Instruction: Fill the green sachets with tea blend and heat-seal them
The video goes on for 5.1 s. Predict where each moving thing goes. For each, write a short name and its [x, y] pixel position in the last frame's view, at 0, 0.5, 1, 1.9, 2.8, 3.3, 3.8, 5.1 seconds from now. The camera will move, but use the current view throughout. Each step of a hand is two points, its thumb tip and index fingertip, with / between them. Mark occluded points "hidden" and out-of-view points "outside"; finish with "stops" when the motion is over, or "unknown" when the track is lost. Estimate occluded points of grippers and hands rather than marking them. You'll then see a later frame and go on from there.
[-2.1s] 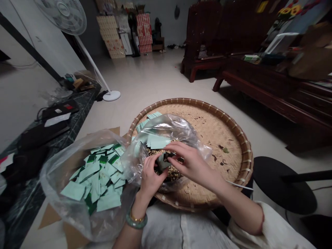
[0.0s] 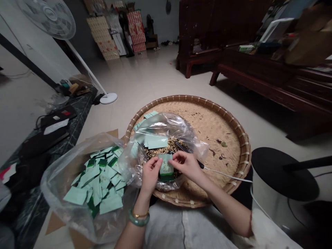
left hand: [163, 159]/[163, 162] [165, 160]/[166, 163] [167, 163]/[166, 160] [171, 169]/[168, 164] [163, 161]/[167, 164] [161, 161]/[164, 167] [163, 161]/[166, 167] [163, 163]/[164, 170]
right hand: [169, 161]/[172, 161] [169, 159]/[171, 159] [184, 157]/[178, 143] [177, 160]/[170, 154] [176, 158]/[171, 153] [177, 156]/[173, 153] [175, 158]/[172, 157] [175, 149]/[172, 149]

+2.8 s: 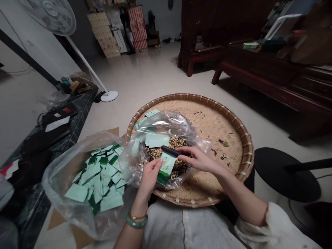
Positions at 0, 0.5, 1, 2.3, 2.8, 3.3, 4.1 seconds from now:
green tea sachet: [165, 168] [165, 167] [166, 168] [168, 166] [119, 163] hidden hidden
left hand: [164, 160]/[167, 163] [162, 160]/[164, 166] [163, 160]/[166, 166] [163, 161]/[165, 169] [112, 171]/[123, 156] [145, 158]/[142, 148] [147, 156]/[143, 149]
right hand: [177, 157]/[172, 152] [178, 155]/[173, 152] [176, 157]/[172, 156] [176, 149]/[173, 148] [163, 145]/[162, 144] [158, 144]/[157, 144] [156, 142]/[155, 138]

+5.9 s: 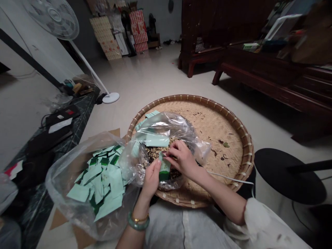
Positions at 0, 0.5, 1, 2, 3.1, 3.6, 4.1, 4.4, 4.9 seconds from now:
green tea sachet: [164, 167] [165, 147] [167, 154] [168, 159] [153, 158] [149, 157] [148, 157] [150, 157] [151, 159]
left hand: [161, 161]/[167, 161] [150, 147]/[151, 142] [161, 155]/[158, 151] [168, 168]/[172, 153] [156, 163]/[151, 151] [153, 162]/[145, 151] [152, 162]/[146, 150] [152, 163]/[147, 150] [154, 164]/[149, 152]
right hand: [165, 157]/[165, 157] [181, 144]/[179, 145] [175, 153]/[175, 157] [173, 158]/[169, 166] [171, 165]/[163, 160] [170, 167]/[163, 156] [172, 172]/[163, 155] [171, 174]/[160, 157] [177, 171]/[159, 160]

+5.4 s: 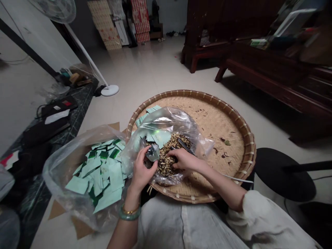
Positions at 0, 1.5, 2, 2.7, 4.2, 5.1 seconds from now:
green tea sachet: [152, 154] [163, 155] [160, 158] [159, 161] [171, 168] [168, 163]
left hand: [155, 160]/[150, 147] [163, 160]/[162, 147] [163, 161]/[159, 148] [164, 161]/[158, 148] [171, 156]/[166, 158] [175, 161]/[172, 157]
right hand: [174, 166]/[166, 159] [174, 149]/[170, 151] [177, 155]/[174, 152] [179, 150]/[173, 151] [173, 156]/[175, 157] [185, 157]/[182, 142]

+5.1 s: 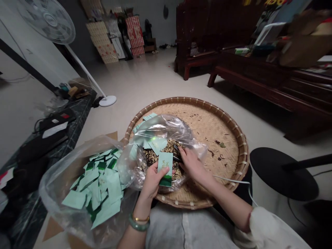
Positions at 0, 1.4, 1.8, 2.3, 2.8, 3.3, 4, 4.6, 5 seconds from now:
green tea sachet: [165, 169] [165, 171] [164, 169] [164, 171] [164, 175] [164, 176] [161, 169] [131, 160] hidden
black handheld heat sealer: [179, 156] [174, 157] [178, 154] [174, 159] [172, 161] [172, 161] [178, 154] hidden hidden
left hand: [171, 167]/[169, 163] [163, 162]/[168, 166] [161, 162]/[164, 170] [163, 161]/[164, 157] [167, 159]/[166, 157] [167, 166]/[165, 171] [161, 163]/[160, 166] [124, 161]/[130, 156] [128, 163]/[130, 153]
right hand: [183, 162]/[179, 147] [179, 162]/[173, 157] [181, 160]/[176, 156] [178, 165]/[172, 160] [173, 166]/[169, 164] [172, 166]/[171, 169] [179, 159]/[180, 150] [164, 147]/[161, 148] [156, 151]/[156, 149]

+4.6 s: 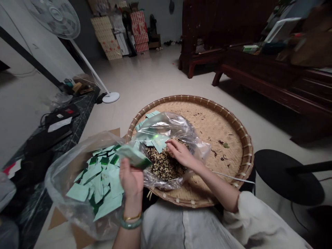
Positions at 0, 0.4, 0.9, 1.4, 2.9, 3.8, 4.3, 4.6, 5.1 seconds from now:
green tea sachet: hidden [155, 141] [160, 156] [162, 155] [169, 163] [158, 160] [152, 159] [153, 161] [154, 162]
left hand: [127, 157]/[133, 152] [131, 159]/[133, 150] [162, 159]/[162, 158] [167, 160]/[167, 161] [160, 159]/[164, 156] [162, 164]/[156, 153] [158, 163]/[152, 152] [160, 164]/[154, 152] [161, 164]/[157, 152]
right hand: [167, 144]/[164, 146] [159, 149]/[159, 146] [172, 151]/[165, 146] [179, 153]/[175, 143] [177, 160]/[170, 165] [176, 165]/[173, 168] [170, 177]/[161, 161] [169, 177]/[160, 165] [172, 167]/[168, 161]

